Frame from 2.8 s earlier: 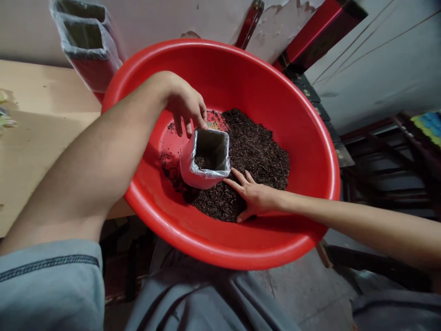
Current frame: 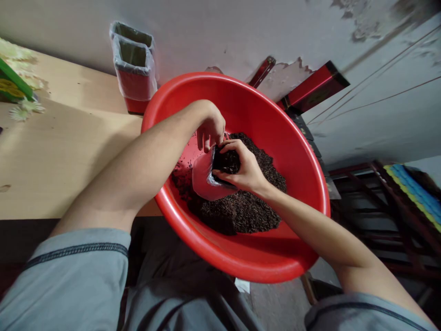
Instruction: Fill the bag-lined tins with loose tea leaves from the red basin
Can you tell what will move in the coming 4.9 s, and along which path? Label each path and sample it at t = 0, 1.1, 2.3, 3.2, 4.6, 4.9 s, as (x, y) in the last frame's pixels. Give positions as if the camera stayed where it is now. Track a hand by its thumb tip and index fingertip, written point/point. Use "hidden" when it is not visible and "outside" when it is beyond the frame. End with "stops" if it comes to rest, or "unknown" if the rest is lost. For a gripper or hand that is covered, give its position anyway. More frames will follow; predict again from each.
right hand: (215, 170)/(221, 154) (220, 163)/(226, 161) (269, 211)/(261, 175) (268, 204)/(258, 179) (265, 191)/(262, 176) (261, 179)/(259, 161)

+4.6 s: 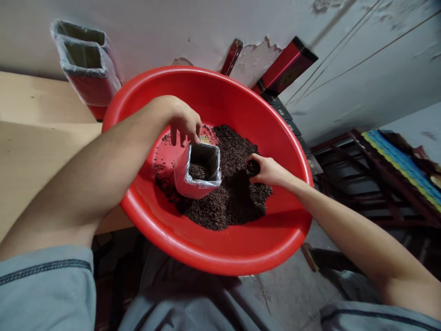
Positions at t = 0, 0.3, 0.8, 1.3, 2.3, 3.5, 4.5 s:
right hand: (250, 179)/(246, 165) (240, 169)/(236, 152) (200, 155)/(204, 136) (197, 153)/(201, 142) (242, 192)/(228, 172) (237, 182)/(226, 170) (204, 171)/(190, 158)

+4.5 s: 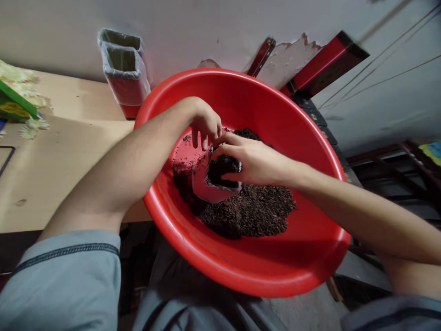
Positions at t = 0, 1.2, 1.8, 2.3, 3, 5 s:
red bag-lined tea tin: (214, 178) (214, 178) (214, 178) (214, 178) (223, 180) (234, 169)
left hand: (223, 150)/(222, 148) (226, 151)/(220, 148) (224, 150)/(220, 147) (221, 142)/(219, 142) (253, 159)/(236, 144) (255, 160)/(236, 141)
right hand: (225, 174)/(212, 159) (247, 213)/(231, 194) (264, 180)/(252, 164) (222, 174)/(211, 152) (251, 176)/(246, 160) (261, 208)/(253, 200)

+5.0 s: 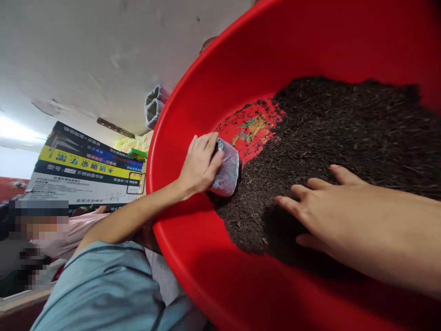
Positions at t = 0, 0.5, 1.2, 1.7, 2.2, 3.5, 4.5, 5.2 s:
red bag-lined tea tin: (225, 170) (217, 167) (223, 130) (216, 132) (224, 137) stops
left hand: (226, 160)/(223, 137) (228, 174)/(199, 132) (217, 147)/(223, 93) (187, 95)/(194, 83) (235, 129)/(230, 104) (212, 128)/(216, 132) (222, 125)/(224, 124) (197, 131)/(205, 134)
right hand: (285, 219)/(276, 206) (303, 195)/(299, 205) (247, 190)/(241, 181) (197, 184)/(198, 179) (221, 229)/(221, 215) (218, 218)/(222, 200) (253, 215)/(251, 210) (253, 212)/(250, 203)

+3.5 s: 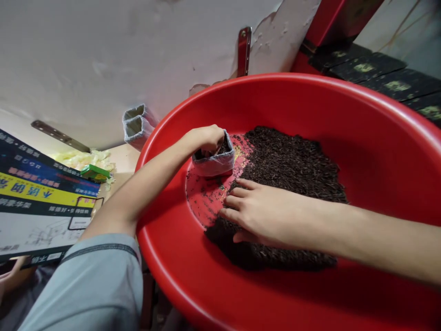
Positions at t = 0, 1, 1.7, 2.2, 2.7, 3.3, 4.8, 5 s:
red bag-lined tea tin: (215, 156) (220, 158) (219, 157) (218, 155) (219, 156) (223, 158) (206, 160) (206, 160)
left hand: (208, 151)/(212, 155) (218, 149)/(219, 149) (197, 152)/(204, 155) (202, 149)/(204, 153) (200, 148)/(206, 152) (219, 147)/(218, 148) (203, 138)/(207, 128) (201, 139)/(205, 136)
right hand: (232, 238)/(229, 218) (262, 229)/(257, 225) (261, 226)/(254, 218) (248, 239)/(247, 233) (253, 229)/(254, 224) (251, 228)/(254, 222) (262, 259)/(232, 247) (254, 246)/(229, 239)

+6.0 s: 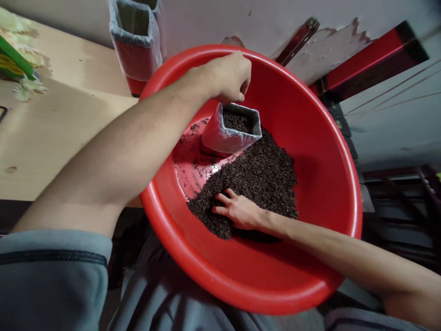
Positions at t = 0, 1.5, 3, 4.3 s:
left hand: (236, 98)/(238, 99) (217, 94)/(224, 99) (207, 96)/(219, 97) (257, 85)/(261, 74)
right hand: (228, 217)/(211, 210) (240, 132)/(221, 109) (227, 131)/(218, 107) (239, 165)/(236, 161)

